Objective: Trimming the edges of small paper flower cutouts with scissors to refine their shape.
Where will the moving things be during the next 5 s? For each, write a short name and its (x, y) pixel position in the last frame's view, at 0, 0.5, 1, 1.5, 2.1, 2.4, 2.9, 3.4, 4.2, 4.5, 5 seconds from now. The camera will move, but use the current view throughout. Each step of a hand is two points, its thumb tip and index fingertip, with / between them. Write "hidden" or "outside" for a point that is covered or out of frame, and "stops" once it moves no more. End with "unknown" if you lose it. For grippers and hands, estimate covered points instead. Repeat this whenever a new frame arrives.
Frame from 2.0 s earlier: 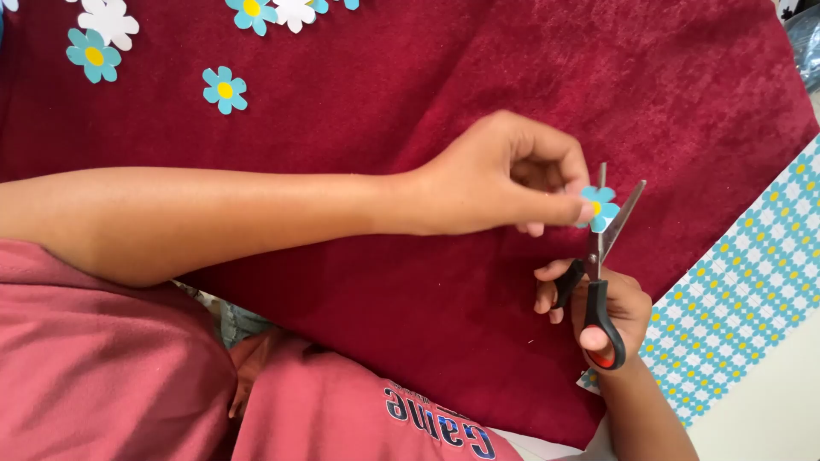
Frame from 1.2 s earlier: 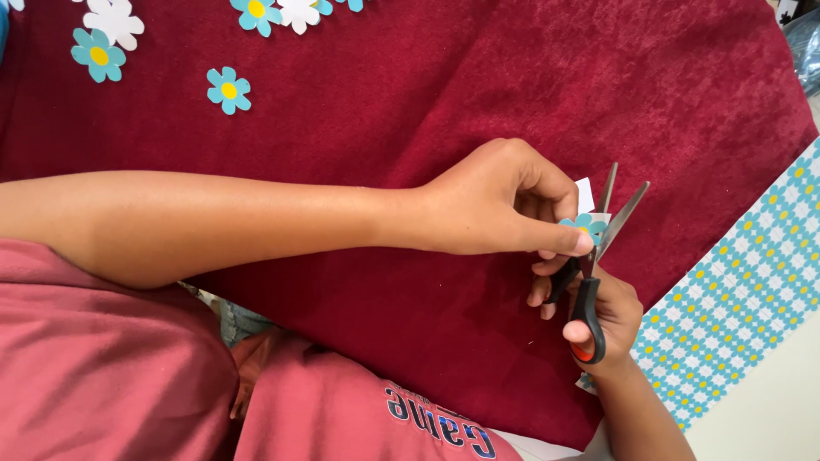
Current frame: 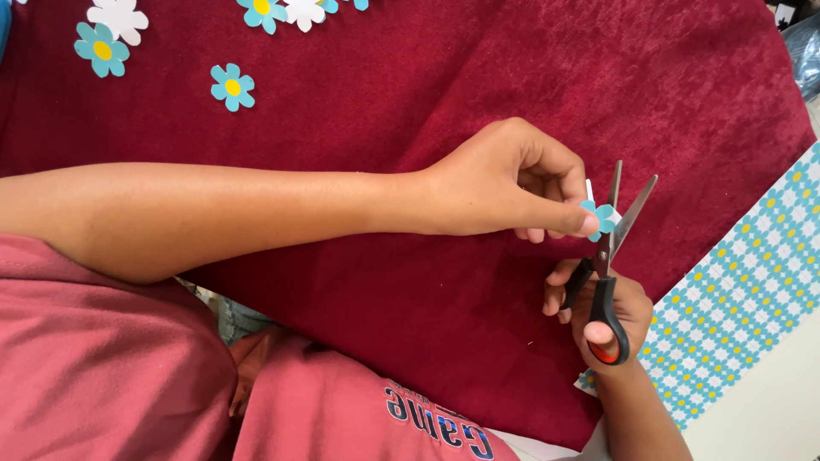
black-handled scissors: (603, 261) (602, 260) (590, 262) (590, 261) (594, 259) (584, 254) (584, 252) (583, 249) (666, 278) (651, 283) (635, 262)
blue paper flower: (597, 219) (600, 211) (593, 211) (597, 207) (592, 207) (596, 202) (600, 199) (602, 197) (579, 242) (565, 262) (593, 207)
left hand: (598, 229)/(576, 229) (604, 209)/(582, 215) (607, 194)/(584, 206) (601, 207)/(590, 210) (602, 204)/(588, 195) (602, 201)/(582, 191) (591, 199)/(582, 189) (596, 196)/(579, 182) (565, 243)/(590, 240) (553, 255)/(574, 254) (591, 206)/(604, 196)
right hand: (595, 329)/(562, 280) (592, 329)/(557, 281) (581, 330)/(550, 286) (578, 327)/(549, 284) (588, 334)/(546, 274) (573, 324)/(541, 269) (571, 320)/(543, 269) (564, 314)/(548, 274) (566, 285)/(601, 258) (567, 275)/(594, 261) (566, 288)/(572, 248)

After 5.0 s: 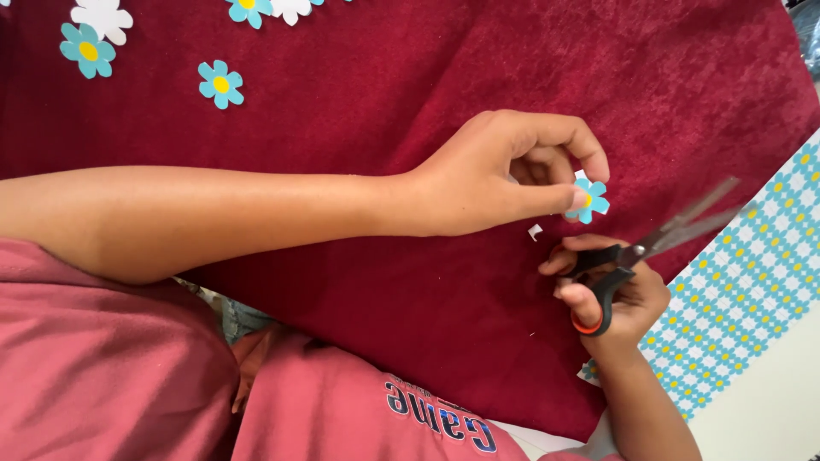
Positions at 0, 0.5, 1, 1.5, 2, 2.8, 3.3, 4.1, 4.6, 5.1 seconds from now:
black-handled scissors: (633, 254) (595, 261) (591, 266) (596, 261) (595, 260) (592, 258) (592, 250) (608, 247) (584, 269) (584, 260)
blue paper flower: (586, 200) (594, 228) (594, 222) (595, 236) (591, 229) (584, 218) (585, 132) hidden hidden hidden
paper square with blue flower print: (508, 169) (508, 169) (508, 169) (508, 169) (508, 169) (508, 169) (508, 169) (513, 180) (599, 217) (587, 224)
left hand: (584, 199)/(597, 187) (598, 224)/(577, 216) (599, 221)/(574, 211) (592, 229)/(571, 225) (593, 227)/(576, 217) (596, 212)/(581, 210) (580, 107)/(597, 113) (503, 186)/(499, 166) (593, 212)/(585, 199) (566, 223)/(570, 212)
right hand: (563, 282)/(570, 241) (541, 309)/(549, 264) (542, 317)/(548, 269) (549, 307)/(555, 269) (550, 301)/(553, 276) (545, 293)/(553, 278) (545, 290)/(552, 268) (551, 279)/(562, 248) (539, 338)/(539, 266) (537, 311)/(555, 262)

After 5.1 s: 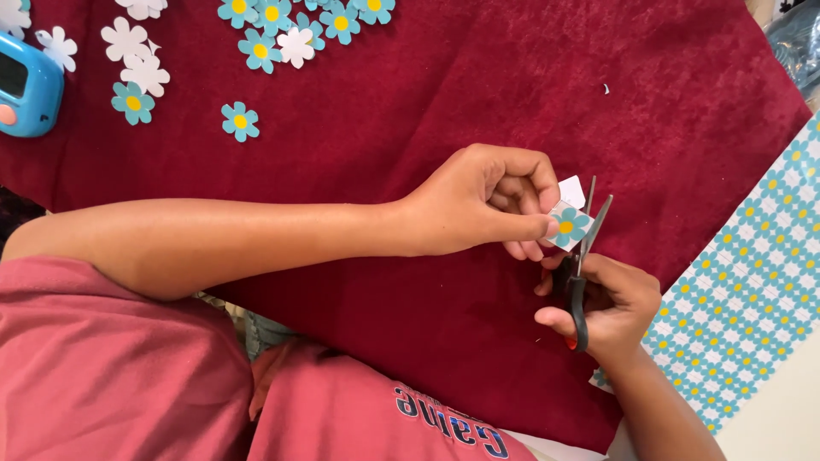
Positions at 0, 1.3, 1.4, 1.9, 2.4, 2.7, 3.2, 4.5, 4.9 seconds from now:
black-handled scissors: (578, 264) (579, 265) (579, 265) (572, 267) (579, 273) (575, 271) (569, 271) (576, 276) (570, 280)
paper square with blue flower print: (568, 227) (568, 225) (567, 225) (563, 222) (567, 234) (565, 231) (558, 232) (560, 246) (555, 248)
left hand: (549, 227)/(553, 217) (552, 226)/(558, 213) (554, 223)/(559, 211) (557, 210)/(561, 196) (559, 232)/(559, 209) (560, 228)/(551, 208) (557, 223)/(544, 203) (546, 242)/(547, 237) (545, 239)/(548, 243)
right hand: (534, 315)/(552, 268) (533, 319)/(543, 277) (534, 318)/(543, 278) (532, 321)/(540, 284) (539, 337)/(542, 286) (535, 333)/(541, 288) (532, 333)/(543, 295) (538, 337)/(538, 292) (537, 345)/(548, 307)

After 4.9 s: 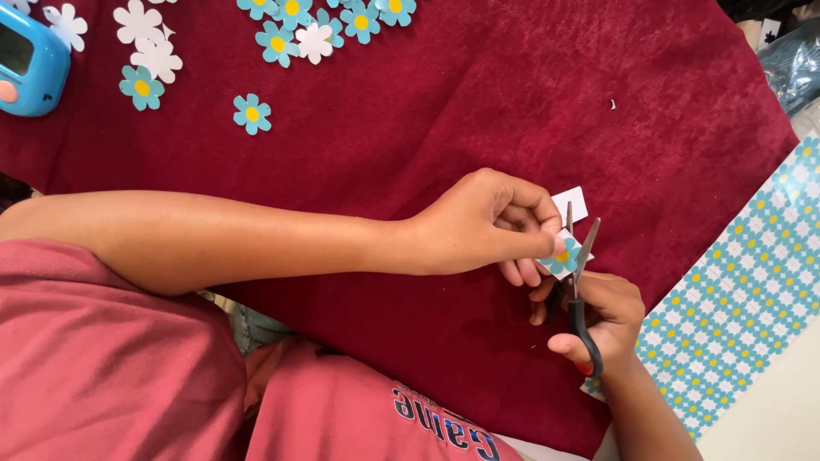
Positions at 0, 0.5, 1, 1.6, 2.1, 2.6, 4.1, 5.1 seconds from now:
black-handled scissors: (574, 287) (577, 294) (579, 303) (574, 306) (574, 306) (576, 300) (570, 290) (569, 294)
paper square with blue flower print: (564, 255) (563, 263) (569, 276) (574, 283) (573, 282) (572, 277) (556, 244) (554, 251)
left hand: (556, 245)/(557, 250) (567, 254)/(557, 263) (564, 269)/(550, 277) (561, 288)/(541, 297) (562, 287)/(542, 296) (562, 278)/(542, 286) (571, 231)/(557, 234) (572, 241)/(557, 242)
right hand: (541, 350)/(549, 313) (565, 360)/(539, 292) (571, 369)/(535, 290) (548, 355)/(534, 302) (544, 349)/(530, 313) (547, 344)/(532, 310) (538, 333)/(534, 309) (546, 353)/(531, 307)

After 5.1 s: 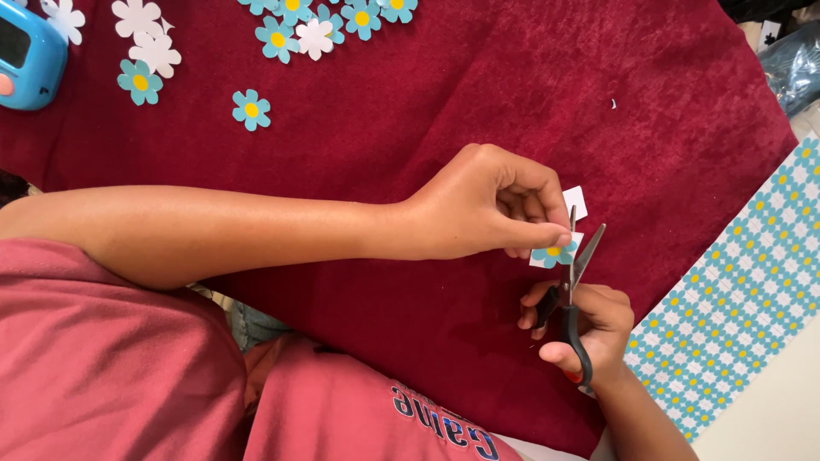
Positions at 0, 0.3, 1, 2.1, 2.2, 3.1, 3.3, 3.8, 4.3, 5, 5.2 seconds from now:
paper square with blue flower print: (555, 250) (555, 249) (567, 239) (567, 239) (565, 241) (574, 275) (573, 267) (565, 267) stops
left hand: (573, 240)/(558, 241) (572, 244)/(560, 235) (557, 243)/(555, 204) (563, 240)/(548, 201) (563, 251)/(552, 209) (559, 276)/(543, 276) (560, 271)/(546, 266) (553, 264)/(545, 257) (563, 253)/(546, 255) (559, 261)/(548, 260) (558, 266)/(550, 249)
right hand: (546, 352)/(531, 306) (544, 350)/(530, 303) (539, 340)/(532, 304) (532, 346)/(531, 308) (538, 346)/(533, 304) (547, 347)/(532, 300) (554, 351)/(533, 295) (561, 360)/(537, 318) (550, 345)/(530, 305) stops

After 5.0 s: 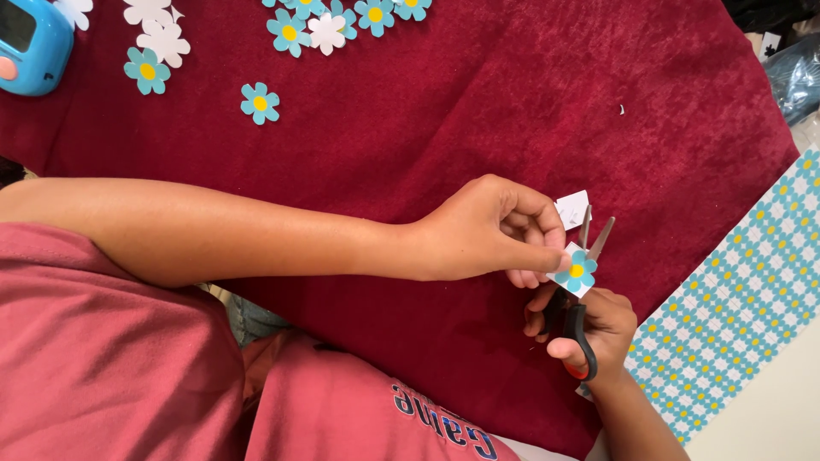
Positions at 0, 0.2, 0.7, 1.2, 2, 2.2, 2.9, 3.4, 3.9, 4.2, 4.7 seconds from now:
paper square with blue flower print: (577, 270) (575, 268) (572, 271) (572, 262) (569, 245) (569, 244) (567, 237) (569, 239) (576, 255) (575, 259) (575, 263)
left hand: (568, 265)/(557, 264) (567, 270)/(559, 252) (568, 259)/(567, 256) (573, 268)/(566, 239) (559, 240)/(551, 207) (560, 235)/(548, 203) (583, 220)/(544, 183) (587, 224)/(537, 181) (570, 259)/(561, 231) (568, 267)/(552, 244) (565, 268)/(559, 247)
right hand: (556, 349)/(537, 304) (555, 344)/(538, 308) (561, 353)/(540, 307) (553, 335)/(542, 306) (550, 328)/(542, 308) (549, 328)/(542, 310) (540, 332)/(540, 317) (539, 335)/(541, 319) (556, 340)/(540, 304) (550, 335)/(538, 306) (555, 340)/(542, 305)

